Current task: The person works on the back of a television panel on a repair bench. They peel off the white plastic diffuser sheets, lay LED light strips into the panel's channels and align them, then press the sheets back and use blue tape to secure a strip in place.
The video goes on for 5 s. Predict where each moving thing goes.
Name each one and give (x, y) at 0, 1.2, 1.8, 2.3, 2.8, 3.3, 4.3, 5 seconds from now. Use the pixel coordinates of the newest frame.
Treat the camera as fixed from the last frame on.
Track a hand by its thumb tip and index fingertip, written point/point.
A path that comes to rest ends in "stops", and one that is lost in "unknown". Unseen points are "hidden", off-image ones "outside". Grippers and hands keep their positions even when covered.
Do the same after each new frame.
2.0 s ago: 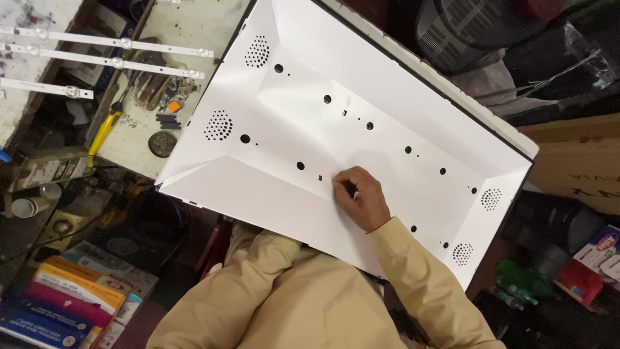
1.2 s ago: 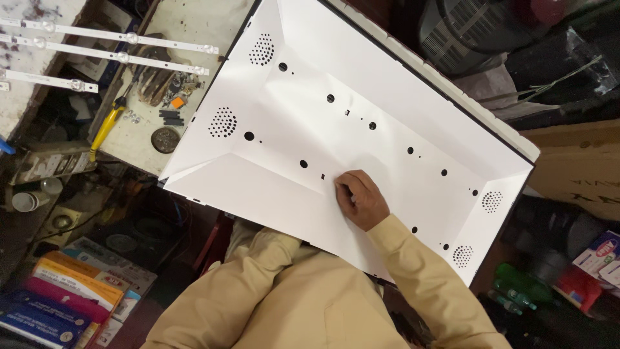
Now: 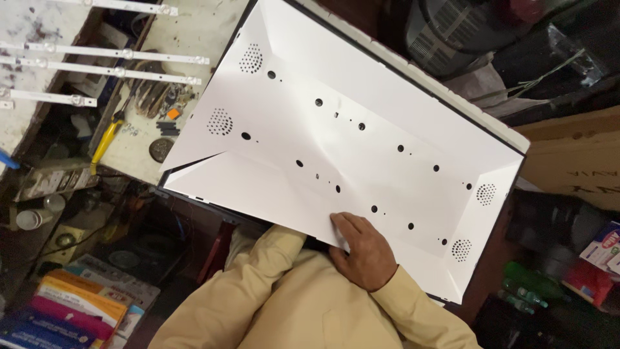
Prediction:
white perforated plastic sheet: (344, 150) (346, 149) (349, 160) (352, 160) (348, 159) (352, 158) stops
left hand: (307, 184)/(317, 174) (247, 190)/(268, 180) (226, 195)/(219, 202) (213, 197)/(196, 207) (190, 186)/(169, 172) (198, 198)/(184, 178) (347, 62)/(352, 43) (307, 133)/(311, 121)
right hand: (333, 249)/(334, 214) (317, 174)/(318, 172) (328, 222)/(334, 209) (360, 273)/(368, 258) (355, 270)/(362, 254) (361, 257)/(365, 245) (445, 159)/(447, 153) (391, 176)/(393, 167)

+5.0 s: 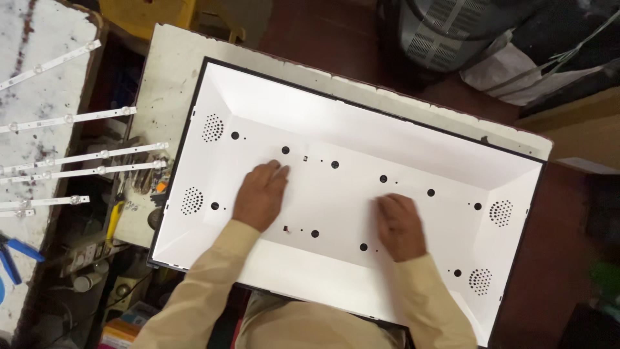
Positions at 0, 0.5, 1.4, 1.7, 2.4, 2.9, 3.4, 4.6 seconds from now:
white LED strip: (73, 158) (73, 158) (73, 158) (73, 158) (142, 124) (348, 176) (338, 178) (340, 166)
white LED strip: (73, 174) (73, 174) (73, 174) (73, 174) (175, 175) (318, 202) (317, 204) (315, 209)
left hand: (283, 181)/(286, 168) (303, 159)/(304, 158) (184, 233)/(179, 229) (167, 275)/(165, 272) (110, 205)/(134, 171) (276, 192)/(277, 189) (271, 194)/(274, 203) (253, 149)/(257, 145)
right hand: (380, 209)/(381, 199) (317, 195)/(322, 173) (271, 167)/(268, 157) (139, 167)/(135, 129) (304, 201)/(300, 197) (437, 245)/(434, 238) (435, 220)/(437, 206) (431, 197)/(431, 190)

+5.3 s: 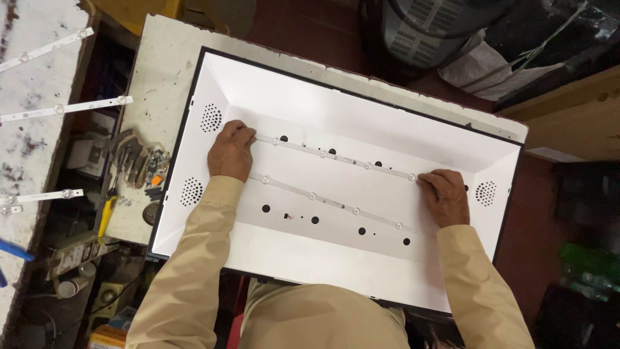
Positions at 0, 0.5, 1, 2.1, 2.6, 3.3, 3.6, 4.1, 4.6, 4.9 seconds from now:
left hand: (250, 139)/(253, 133) (242, 144)/(240, 132) (262, 167)/(262, 146) (247, 141)/(252, 134) (247, 141)/(254, 135) (246, 143)/(253, 131) (249, 139)/(254, 131) (248, 138)/(255, 129) (245, 144)/(254, 126) (245, 144)/(253, 128)
right hand: (421, 182)/(423, 177) (431, 187)/(434, 177) (440, 186)/(442, 183) (439, 184)/(440, 180) (443, 186)/(443, 181) (438, 187)/(442, 183) stops

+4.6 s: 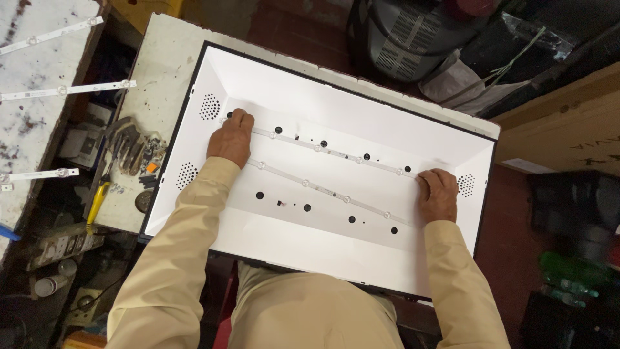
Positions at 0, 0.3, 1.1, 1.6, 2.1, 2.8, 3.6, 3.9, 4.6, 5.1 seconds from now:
white LED strip: (329, 151) (330, 151) (335, 141) (334, 147) (334, 148) (334, 149) (336, 144) (331, 157) (320, 183) (269, 174)
white LED strip: (307, 183) (307, 183) (307, 183) (307, 183) (307, 183) (307, 183) (307, 183) (307, 183) (313, 188) (264, 182)
left hand: (240, 137)/(249, 120) (240, 137)/(249, 122) (241, 127)/(250, 114) (239, 131)/(251, 117) (241, 128)/(250, 120) (245, 124)/(249, 123) (242, 122)/(254, 107) (239, 128)/(249, 124) (238, 161)/(243, 154) (124, 143)/(133, 140)
right hand: (419, 178)/(421, 173) (419, 178)/(421, 175) (425, 170)/(427, 167) (422, 176)/(423, 172) (420, 177)/(422, 173) (419, 178)/(422, 174) (423, 173)/(425, 172) (425, 190)/(422, 184) (404, 222)/(411, 214) (376, 178)/(375, 171)

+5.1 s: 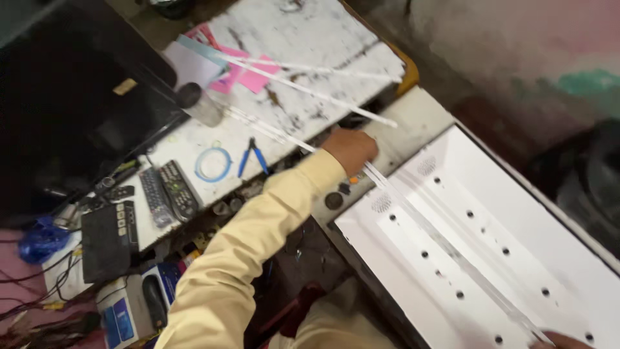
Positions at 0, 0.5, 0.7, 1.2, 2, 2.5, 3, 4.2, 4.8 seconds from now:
white perforated plastic sheet: (484, 264) (484, 264) (484, 264) (484, 264) (484, 275) (489, 277) (499, 269) (503, 261) (508, 260)
white LED strip: (446, 242) (316, 117) (300, 110) (341, 128) stops
white LED strip: (440, 246) (308, 123) (295, 114) (338, 133) stops
left hand: (363, 156)/(369, 158) (276, 167)/(276, 149) (289, 246)/(293, 232) (356, 281)/(361, 270) (376, 283)/(389, 273) (388, 276)/(393, 273) (416, 291)/(419, 274) (460, 274)/(459, 270) (458, 272)/(457, 266)
right hand: (537, 316)/(536, 309) (377, 160)/(378, 165) (368, 158)/(373, 156) (508, 264)/(511, 262) outside outside/(448, 338) (502, 338)/(501, 336) (546, 314)/(542, 312) (529, 315)/(537, 314)

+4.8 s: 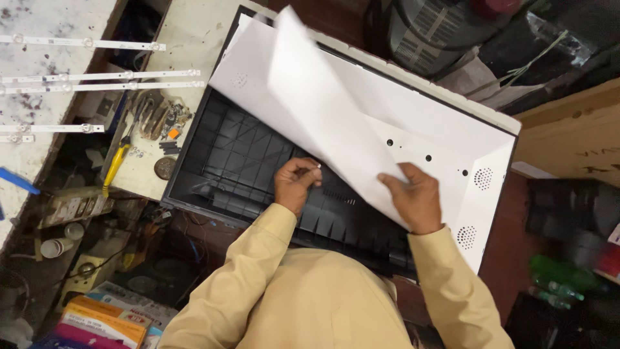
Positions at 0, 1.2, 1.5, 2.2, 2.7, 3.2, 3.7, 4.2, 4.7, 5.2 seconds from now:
white perforated plastic sheet: (358, 131) (363, 132) (359, 141) (347, 158) (346, 160) (339, 163) stops
left hand: (321, 168)/(317, 164) (338, 178)/(341, 174) (336, 176)/(338, 164) (323, 205)/(324, 204) (322, 200)/(327, 184) (329, 196)/(328, 191) stops
right hand: (381, 174)/(387, 169) (393, 169)/(397, 165) (400, 166)/(382, 181) (341, 187)/(338, 184) (335, 191)/(332, 186) (374, 96)/(383, 82) (370, 84)/(376, 74) (358, 95)/(361, 89) (337, 144)/(347, 139) (334, 140)/(349, 131)

